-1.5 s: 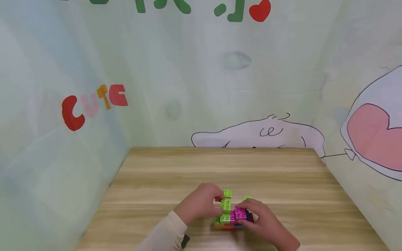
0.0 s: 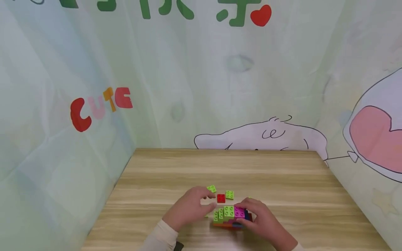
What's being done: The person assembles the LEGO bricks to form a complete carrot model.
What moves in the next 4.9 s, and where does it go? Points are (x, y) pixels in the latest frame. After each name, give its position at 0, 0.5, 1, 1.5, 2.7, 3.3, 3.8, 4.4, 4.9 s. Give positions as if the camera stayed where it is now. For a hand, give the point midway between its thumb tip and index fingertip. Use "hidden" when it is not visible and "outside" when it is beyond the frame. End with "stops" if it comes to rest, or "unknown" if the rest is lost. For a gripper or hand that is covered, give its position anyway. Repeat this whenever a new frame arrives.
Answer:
multicolored brick assembly: (232, 220) (232, 220) (241, 228) (242, 227) (236, 219) (233, 216) stops
magenta square brick: (239, 213) (240, 213) (249, 223) (250, 222) (242, 213) (238, 209) stops
lime green square brick: (229, 212) (229, 212) (238, 222) (239, 220) (232, 213) (229, 209) stops
lime green square plate: (250, 201) (250, 201) (250, 201) (250, 201) (251, 200) (244, 206) stops
left hand: (210, 202) (207, 200) (223, 194) (224, 188) (220, 215) (216, 212) (216, 212) (216, 213) (210, 196)
right hand: (225, 210) (226, 211) (235, 221) (236, 220) (238, 200) (234, 205) (233, 206) (233, 208) (228, 208)

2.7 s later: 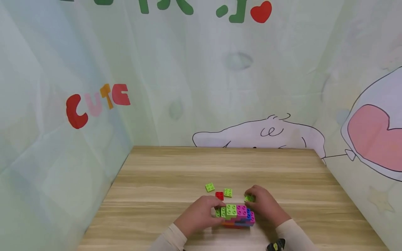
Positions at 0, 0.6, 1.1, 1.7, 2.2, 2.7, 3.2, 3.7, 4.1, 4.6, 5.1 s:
lime green square brick: (231, 211) (228, 207) (228, 207) (227, 208) (227, 207) (227, 208) (227, 208) (224, 206) (224, 207) stops
lime green square plate: (249, 198) (243, 204) (242, 204) (241, 206) (242, 206) (243, 207) (242, 206) (241, 206) (241, 206) (244, 207) (245, 207)
lime green square plate: (210, 187) (210, 187) (210, 187) (210, 187) (210, 187) (210, 186) (225, 195) (231, 205) stops
left hand: (219, 213) (215, 210) (215, 210) (215, 211) (209, 194) (204, 187) (218, 196) (226, 205) (225, 209) (217, 190) (212, 195)
right hand: (237, 198) (233, 204) (232, 204) (232, 206) (227, 206) (228, 206) (226, 206) (226, 206) (225, 207) (228, 207) (229, 207)

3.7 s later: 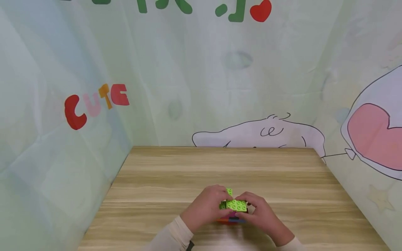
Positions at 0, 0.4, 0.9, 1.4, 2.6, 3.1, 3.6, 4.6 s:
red square plate: (219, 196) (219, 196) (219, 196) (218, 191) (220, 207) (218, 207) stops
lime green square plate: (229, 192) (229, 192) (229, 192) (229, 192) (229, 192) (229, 192) (238, 188) (241, 205)
left hand: (226, 205) (225, 209) (217, 190) (211, 195) (214, 213) stops
right hand: (226, 206) (225, 207) (228, 207) (229, 207) (224, 207) (221, 190) (228, 189) (229, 205)

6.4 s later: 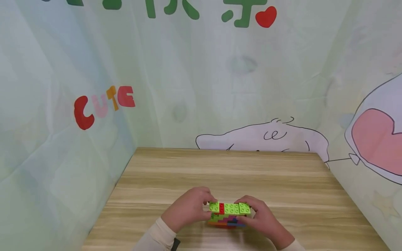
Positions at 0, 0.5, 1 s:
multicolored brick assembly: (228, 217) (227, 211) (229, 208)
lime green square plate: (236, 208) (236, 203) (236, 196)
lime green square plate: (229, 208) (229, 202) (229, 196)
red square plate: (221, 208) (221, 202) (220, 194)
lime green square plate: (244, 208) (243, 202) (242, 193)
lime green square plate: (214, 207) (214, 199) (217, 192)
left hand: (206, 207) (206, 198) (208, 202)
right hand: (226, 209) (226, 202) (227, 195)

